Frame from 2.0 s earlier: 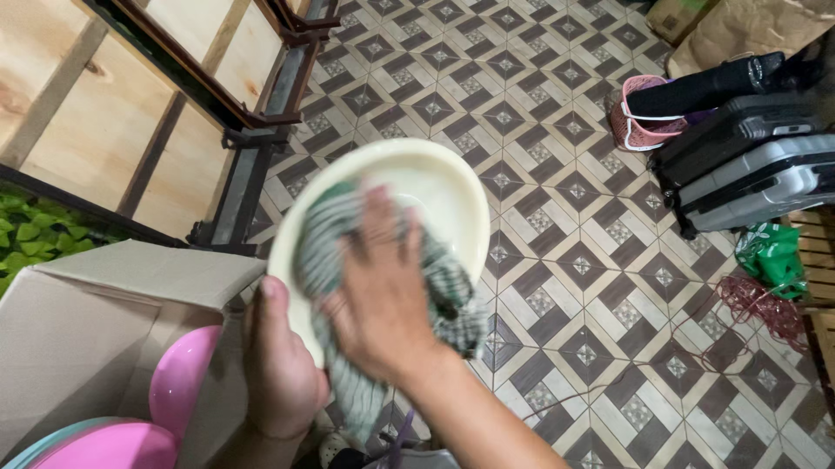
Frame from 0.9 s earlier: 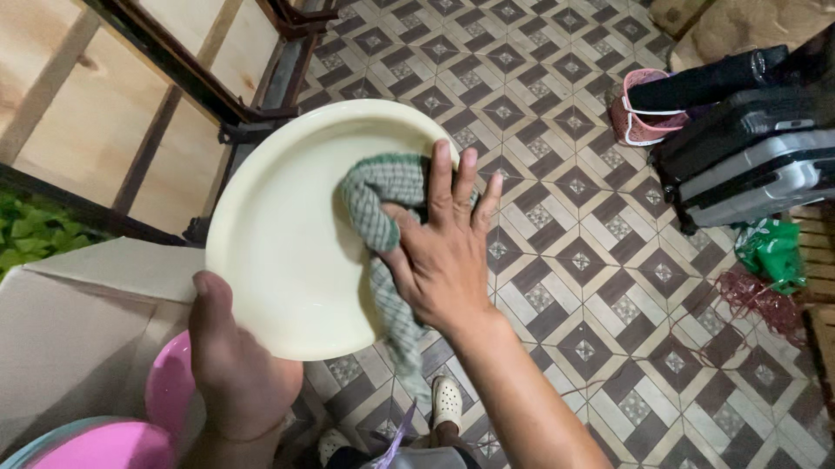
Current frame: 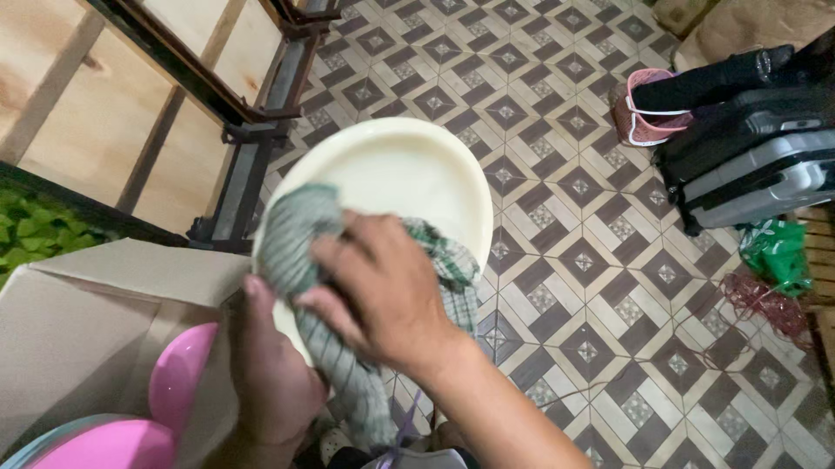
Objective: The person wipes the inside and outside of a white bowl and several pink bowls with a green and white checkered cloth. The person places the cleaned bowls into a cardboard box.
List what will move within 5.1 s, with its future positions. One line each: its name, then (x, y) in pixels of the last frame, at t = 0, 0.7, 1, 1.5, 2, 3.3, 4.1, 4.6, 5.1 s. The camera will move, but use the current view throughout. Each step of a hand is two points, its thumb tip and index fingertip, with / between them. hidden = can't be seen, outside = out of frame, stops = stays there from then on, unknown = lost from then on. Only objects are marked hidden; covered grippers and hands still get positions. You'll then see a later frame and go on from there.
cream-white plastic bowl: (374, 237) (352, 217) (330, 235) (335, 291) (356, 331) (352, 299) (372, 269) (356, 300) (362, 251)
green and white checkered cloth: (352, 287) (335, 281) (402, 277) (368, 217) (359, 275) (413, 264) (438, 278) (413, 256) (415, 193)
left hand: (298, 302)/(288, 264) (199, 272)/(271, 242) (165, 250)/(250, 215) (289, 291)/(288, 246) (342, 306)/(351, 282) (338, 295)/(347, 265) (289, 276)/(303, 249) (336, 280)/(348, 245) (282, 259)/(316, 243)
right hand: (313, 289)/(321, 241) (301, 307)/(297, 267) (399, 289)/(397, 276) (387, 229)/(384, 175) (408, 269)/(402, 252) (426, 252)/(428, 230) (465, 239)/(470, 220) (439, 255)/(444, 220) (423, 213)/(443, 142)

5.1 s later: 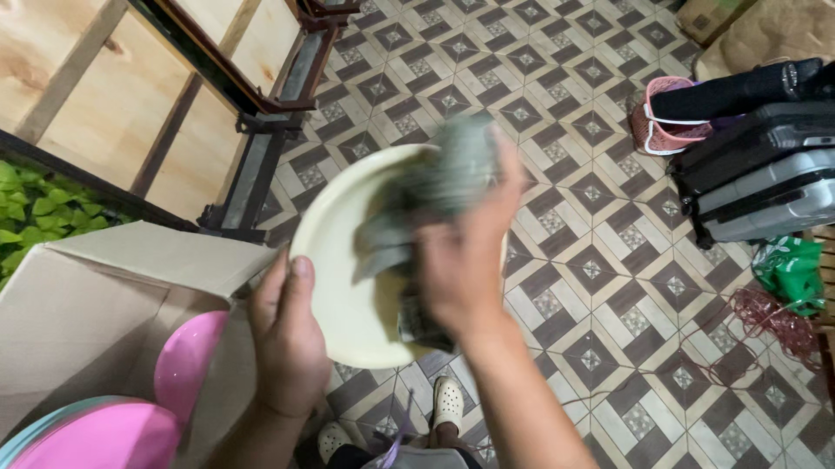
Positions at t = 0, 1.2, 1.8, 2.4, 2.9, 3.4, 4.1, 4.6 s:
cream-white plastic bowl: (378, 257) (352, 251) (376, 276) (379, 300) (340, 247) (349, 255) (355, 280) (355, 291)
green and white checkered cloth: (437, 202) (405, 300) (453, 200) (363, 195) (331, 323) (422, 240) (434, 180) (373, 168)
left hand: (297, 261)/(332, 246) (250, 230)/(272, 197) (274, 275)/(341, 251) (299, 298)/(334, 299) (258, 281)/(310, 253) (247, 275)/(306, 250) (259, 287)/(320, 277) (274, 288)/(325, 280)
right hand: (443, 223)/(470, 153) (418, 323)/(419, 299) (452, 234)/(462, 200) (388, 215)/(380, 197) (321, 347)/(333, 336) (419, 257)/(433, 203) (435, 197)/(417, 178) (377, 202)/(368, 173)

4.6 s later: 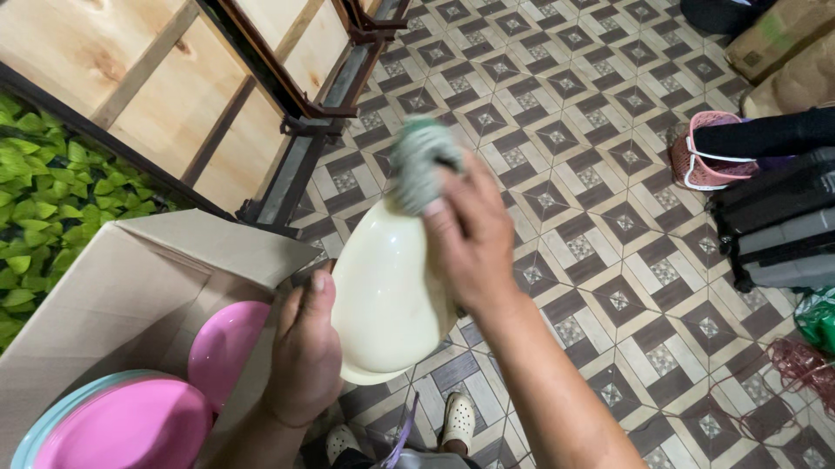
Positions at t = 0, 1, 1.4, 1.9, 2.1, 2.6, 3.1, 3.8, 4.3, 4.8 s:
cream-white plastic bowl: (391, 287) (357, 233) (386, 276) (371, 301) (375, 253) (339, 248) (330, 259) (327, 304) (362, 342) (350, 243)
green and white checkered cloth: (425, 169) (370, 327) (421, 161) (323, 238) (450, 160) (431, 148) (313, 281) (277, 226) (320, 266) (389, 328)
left hand: (318, 274)/(363, 273) (248, 250)/(317, 223) (283, 282)/(333, 265) (287, 250)/(295, 238) (270, 252)/(317, 257) (221, 261)/(287, 248) (218, 304)/(256, 266) (231, 317)/(262, 298) (296, 310)/(332, 293) (250, 334)/(300, 270)
right hand: (427, 201)/(420, 174) (369, 342)/(374, 327) (425, 186)/(404, 168) (372, 244)/(352, 223) (443, 187)/(432, 157) (438, 180)/(423, 169) (304, 313)/(313, 298) (320, 250)/(291, 220) (370, 282)/(347, 256) (390, 346)/(405, 291)

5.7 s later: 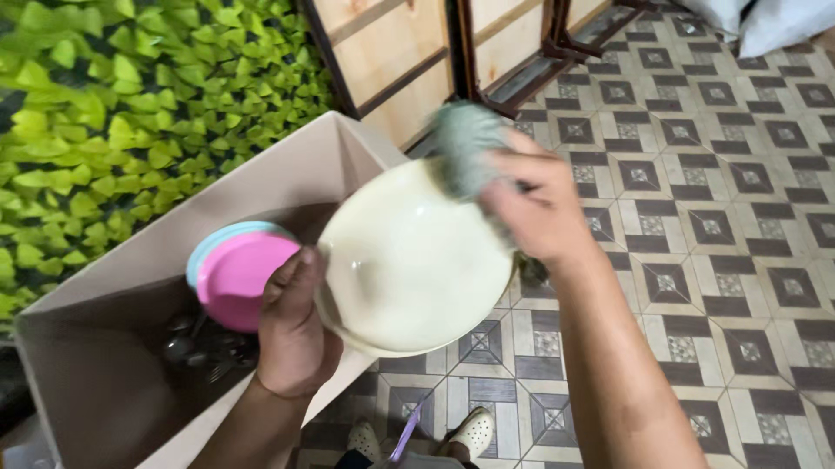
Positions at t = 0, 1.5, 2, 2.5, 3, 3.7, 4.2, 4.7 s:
cream-white plastic bowl: (415, 258) (292, 306) (257, 284) (257, 283) (139, 340) outside outside outside
green and white checkered cloth: (467, 154) (350, 183) (323, 297) (270, 340) (259, 266) outside outside outside
left hand: (309, 256)/(346, 245) (214, 337)/(226, 307) (143, 331)/(172, 303) (145, 347)/(130, 318) (137, 424)/(59, 384) outside outside outside
right hand: (483, 189)/(468, 169) (349, 222)/(350, 185) (359, 334)/(311, 348) (303, 369)/(296, 357) (250, 292)/(226, 212) outside outside outside

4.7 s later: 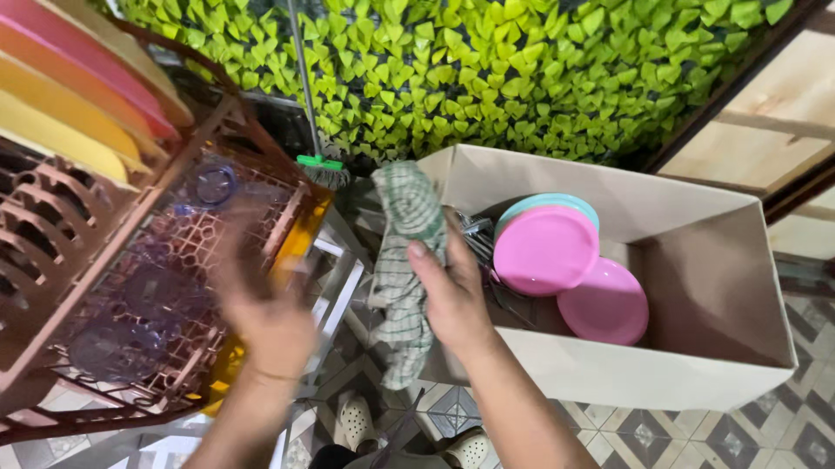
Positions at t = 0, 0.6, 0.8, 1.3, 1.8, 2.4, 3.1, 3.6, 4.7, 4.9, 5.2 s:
green and white checkered cloth: (406, 267) (630, 364) (702, 376) (806, 374) (793, 340) (797, 339) outside outside outside outside outside
pink plastic bowl: (604, 304) (604, 304) (604, 304) (604, 304) (604, 304) (603, 327) outside outside outside outside outside
left hand: (298, 248)/(251, 204) (571, 310)/(571, 311) (672, 380)/(686, 314) (673, 292)/(683, 276) (593, 313)/(604, 291) (615, 305)/(611, 297) outside outside outside outside outside
right hand: (408, 249)/(405, 211) (675, 367)/(660, 332) (745, 383)/(739, 356) outside (791, 369)/(796, 370) (790, 365)/(800, 367) outside outside outside outside outside

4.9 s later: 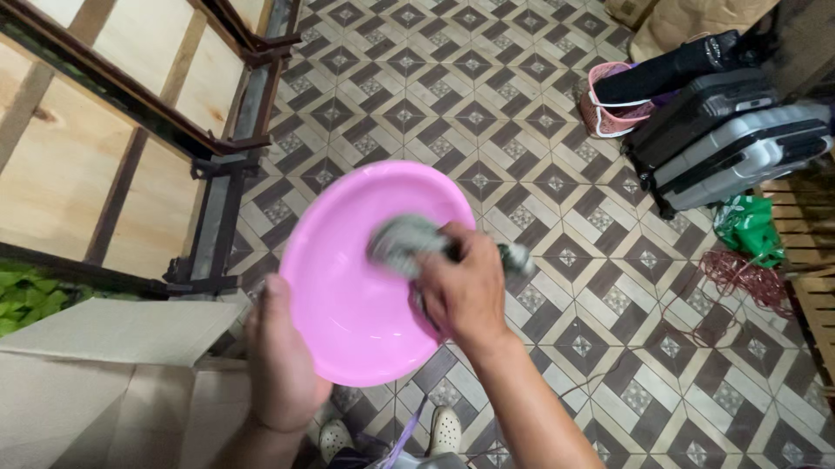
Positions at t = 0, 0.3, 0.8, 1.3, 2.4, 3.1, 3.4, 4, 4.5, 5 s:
green and white checkered cloth: (417, 250) (374, 282) (398, 262) (449, 253) (431, 281) (400, 308) (473, 272) (466, 271) (441, 257) (432, 269)
pink plastic bowl: (376, 274) (394, 256) (409, 286) (386, 288) (375, 313) (381, 344) (392, 305) (386, 298) (362, 288) (368, 309)
left hand: (269, 275)/(322, 252) (285, 282)/(334, 268) (310, 298)/(354, 280) (307, 304)/(340, 267) (355, 348)/(359, 269) (382, 338)/(388, 317) (364, 313)/(368, 277) (349, 306)/(360, 272) (322, 299)/(333, 259) (349, 302)/(370, 265)
right hand: (421, 275)/(414, 253) (346, 319)/(347, 290) (371, 287)/(384, 248) (397, 265)/(417, 229) (436, 288)/(436, 258) (429, 304)/(430, 281) (464, 256)/(485, 235) (453, 246)/(481, 227) (424, 241)/(452, 207) (426, 252)/(442, 218)

